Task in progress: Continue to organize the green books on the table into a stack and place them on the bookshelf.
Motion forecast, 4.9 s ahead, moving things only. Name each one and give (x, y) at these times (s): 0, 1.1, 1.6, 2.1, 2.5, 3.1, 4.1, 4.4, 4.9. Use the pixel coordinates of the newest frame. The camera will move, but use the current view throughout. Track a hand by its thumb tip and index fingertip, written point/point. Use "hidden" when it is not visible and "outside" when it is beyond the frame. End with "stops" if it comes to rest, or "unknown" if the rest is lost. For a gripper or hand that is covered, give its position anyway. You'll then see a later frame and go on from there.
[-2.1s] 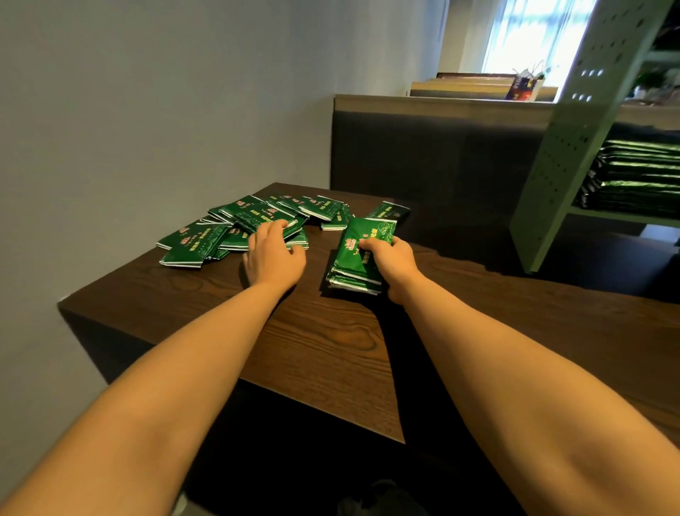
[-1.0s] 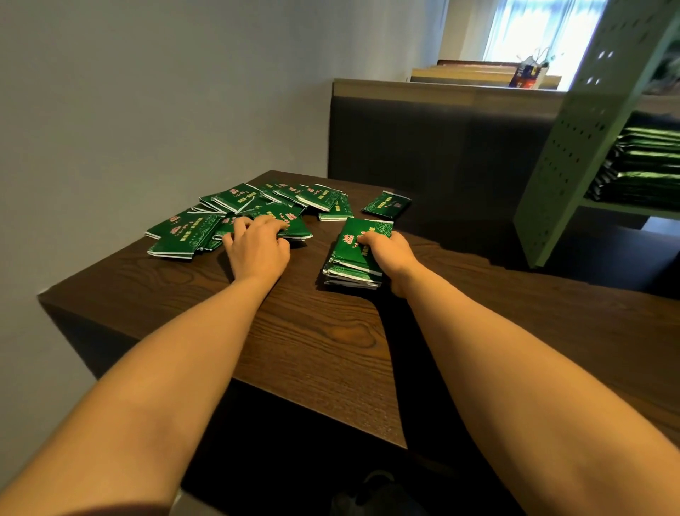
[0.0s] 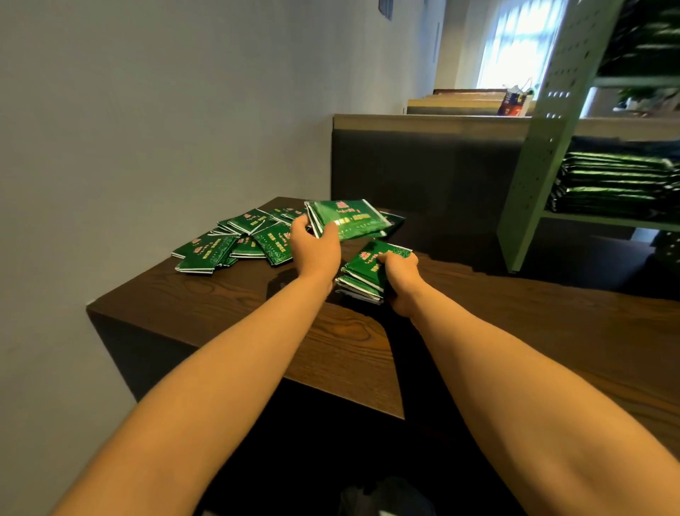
thick stack of green booklets: (372, 270) (381, 267) (355, 264) (355, 264) (356, 265) (346, 283) (348, 279) (347, 278) (316, 266)
small bunch of green booklets: (346, 218) (384, 250) hidden hidden hidden hidden hidden hidden hidden
green booklet: (276, 243) (276, 243) (281, 240) (280, 247) (284, 244) (348, 253) (342, 252) (346, 251) hidden
left hand: (330, 224)/(324, 217) (362, 261)/(358, 245) (290, 261)/(273, 243) (278, 253)/(281, 261) (270, 253)/(262, 242) (324, 256)/(322, 248) (341, 257)/(344, 238) (344, 273)/(334, 259) (235, 262)/(223, 249)
right hand: (375, 260)/(392, 257) (369, 253)/(392, 261) (348, 256)/(354, 263) (350, 256)/(357, 263) (343, 249)/(366, 250) (341, 234)/(353, 251) (369, 227)/(357, 250) (339, 232)/(353, 251) (317, 251)/(331, 250)

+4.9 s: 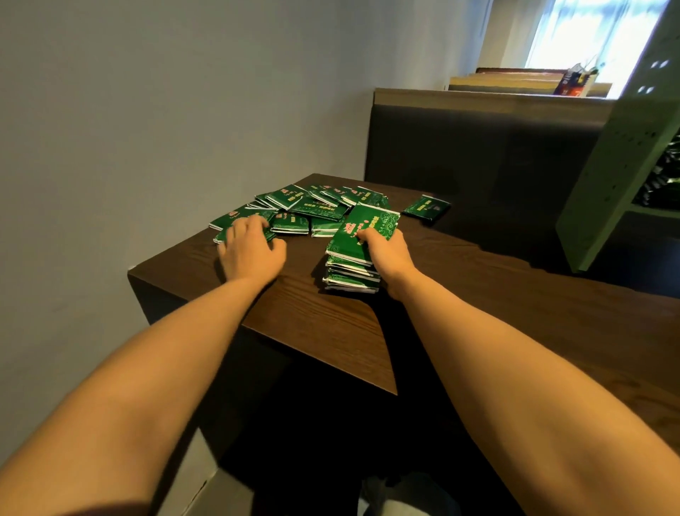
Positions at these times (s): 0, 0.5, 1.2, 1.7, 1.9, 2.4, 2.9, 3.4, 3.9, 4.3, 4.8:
thick stack of green booklets: (358, 249) (360, 250) (376, 232) (376, 232) (366, 236) (355, 246) (355, 245) (369, 242) (427, 273) (460, 278) (486, 265)
green booklet: (246, 226) (249, 226) (322, 237) (337, 239) hidden hidden hidden hidden hidden hidden hidden
green booklet: hidden hidden (249, 226) (249, 226) (249, 226) (256, 225) (260, 224) (295, 219) (432, 231) (466, 246) hidden
left hand: (275, 239)/(263, 224) (254, 241)/(249, 241) (313, 235)/(312, 219) (323, 237)/(328, 240) (307, 235)/(311, 238) (276, 239)/(256, 230) (269, 243)/(241, 227) (287, 230)/(270, 204) (422, 249)/(429, 232) (443, 261)/(452, 250) (500, 256)/(476, 265)
right hand: (361, 233)/(375, 233) (356, 230)/(369, 236) (360, 219)/(358, 229) (371, 213)/(357, 223) (353, 214)/(367, 228) (341, 222)/(354, 239) (344, 224)/(355, 239) (353, 219)/(391, 221) (459, 206)/(433, 249) (448, 223)/(431, 252) (488, 244)/(475, 241)

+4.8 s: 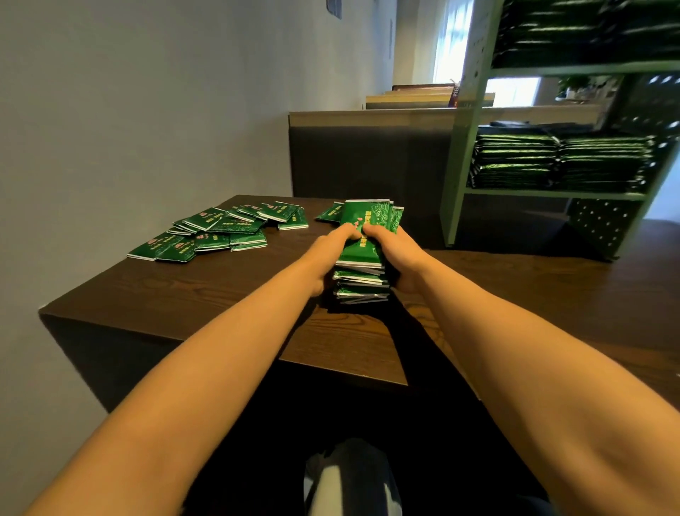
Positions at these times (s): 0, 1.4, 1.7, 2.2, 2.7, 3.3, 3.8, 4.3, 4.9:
thick stack of green booklets: (364, 249) (395, 247) (396, 245) (389, 249) (412, 274) (411, 270) (426, 245) (445, 245) (445, 117)
left hand: (367, 239)/(361, 251) (396, 222)/(362, 217) (395, 218)/(381, 221) (371, 208)/(377, 226) (403, 287)/(404, 240) (402, 282)/(406, 244) (420, 255)/(416, 260) (432, 257)/(440, 257) (450, 112)/(440, 143)
right hand: (364, 233)/(355, 231) (394, 270)/(392, 232) (386, 270)/(398, 241) (387, 261)/(401, 227) (412, 289)/(418, 263) (415, 292)/(416, 258) (417, 256)/(419, 256) (448, 239)/(427, 250) (445, 138)/(431, 142)

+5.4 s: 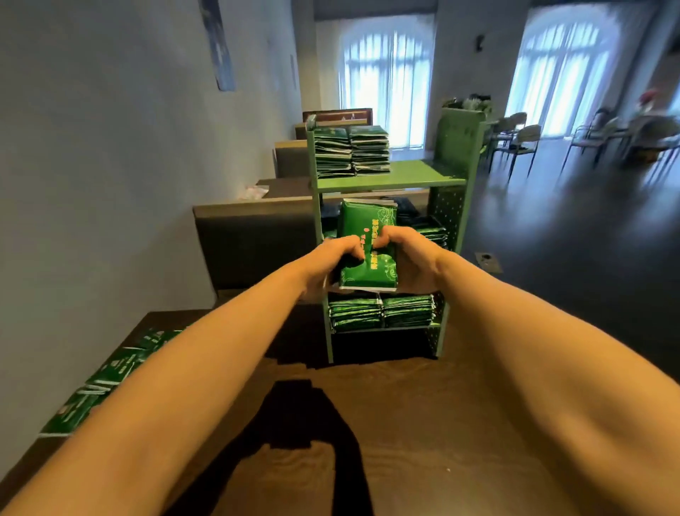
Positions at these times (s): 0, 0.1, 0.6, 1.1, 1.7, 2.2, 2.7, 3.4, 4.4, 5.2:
thick stack of green booklets: (368, 245) (383, 221) (424, 140) (414, 142) (408, 146) (408, 148) (406, 150) (406, 150) hidden hidden
thin stack of green booklets: hidden hidden hidden hidden hidden hidden hidden hidden (159, 393) (181, 394)
left hand: (368, 259)/(369, 255) (384, 225)/(381, 231) (410, 127)/(386, 125) (396, 167)/(388, 122) (397, 170)/(392, 130) (398, 167)/(386, 128) (390, 138)/(385, 117) (293, 306)/(288, 304) (168, 399)/(153, 386) (177, 406)/(182, 394)
right hand: (374, 248)/(358, 253) (388, 220)/(373, 227) (418, 137)/(416, 148) (413, 130)/(411, 142) (403, 132)/(411, 144) (414, 130)/(406, 142) (411, 109)/(417, 107) (317, 303)/(319, 295) (195, 394)/(201, 379) (194, 383)/(208, 369)

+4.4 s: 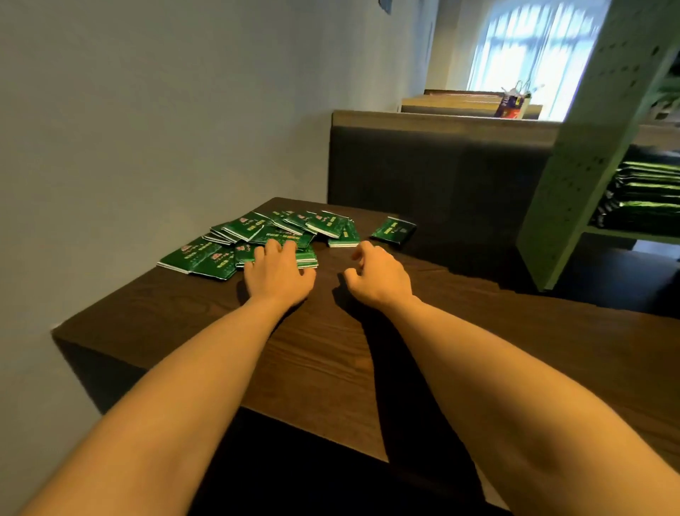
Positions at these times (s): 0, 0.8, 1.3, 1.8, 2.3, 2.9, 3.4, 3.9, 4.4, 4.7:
thin stack of green booklets: (297, 256) (322, 269) (357, 275) (372, 261) (418, 267) (419, 261) (370, 262) (385, 269) stops
green booklet: hidden hidden (335, 285) (343, 275) (364, 276) (367, 280) (355, 286) hidden hidden hidden
green booklet: (285, 236) (285, 236) (285, 236) (285, 236) (285, 236) (285, 236) (285, 236) (319, 261) (340, 280) (351, 289)
left hand: (309, 267)/(291, 247) (318, 278)/(323, 270) (330, 281)/(318, 266) (336, 275)/(332, 260) (351, 283)/(338, 266) (354, 282)/(345, 266) (341, 270)/(342, 257) (341, 280)/(319, 262) (346, 288)/(342, 274) (344, 270)/(339, 287)
right hand: (346, 268)/(353, 257) (342, 259)/(355, 254) (363, 276)/(372, 274) (383, 265)/(390, 265) (426, 266)/(428, 265) (412, 257)/(412, 259) (372, 261)/(386, 253) (391, 269)/(395, 254) (390, 268)/(392, 254) (386, 262)/(390, 253)

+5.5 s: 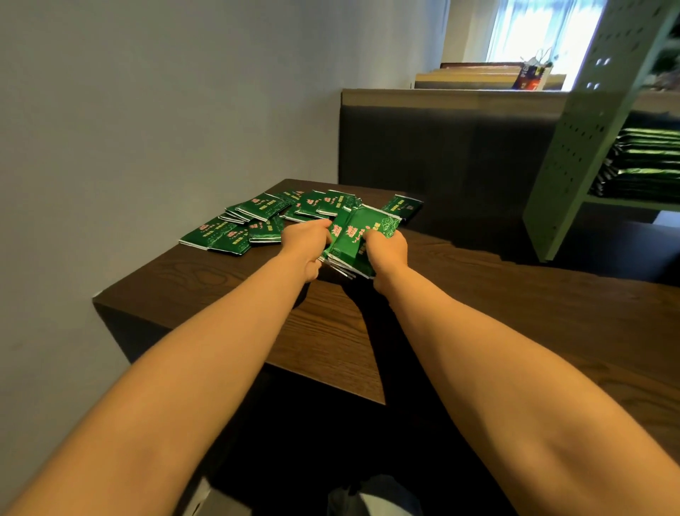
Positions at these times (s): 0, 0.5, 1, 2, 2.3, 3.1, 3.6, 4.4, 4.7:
thin stack of green booklets: (363, 241) (341, 242) (338, 247) (340, 248) (329, 252) (302, 246) (301, 245) (296, 237) (295, 239)
green booklet: (266, 230) (270, 228) (270, 234) (292, 223) (325, 240) hidden hidden hidden hidden
green booklet: (232, 240) (232, 240) (232, 240) (232, 240) (232, 240) (257, 238) (250, 231) (293, 229) hidden
left hand: (328, 243)/(334, 221) (280, 241)/(267, 223) (273, 244)/(270, 252) (271, 230)/(272, 215) (303, 243)/(307, 232) (249, 244)/(244, 242) (228, 235)/(235, 231) (241, 233)/(235, 225) (234, 242)/(218, 243)
right hand: (364, 239)/(363, 232) (347, 241)/(346, 230) (339, 240)/(351, 229) (348, 237)/(364, 214) (327, 223)/(345, 228) (311, 229)/(337, 220) (310, 229)/(337, 207) (295, 227)/(314, 212) (295, 225)/(315, 217)

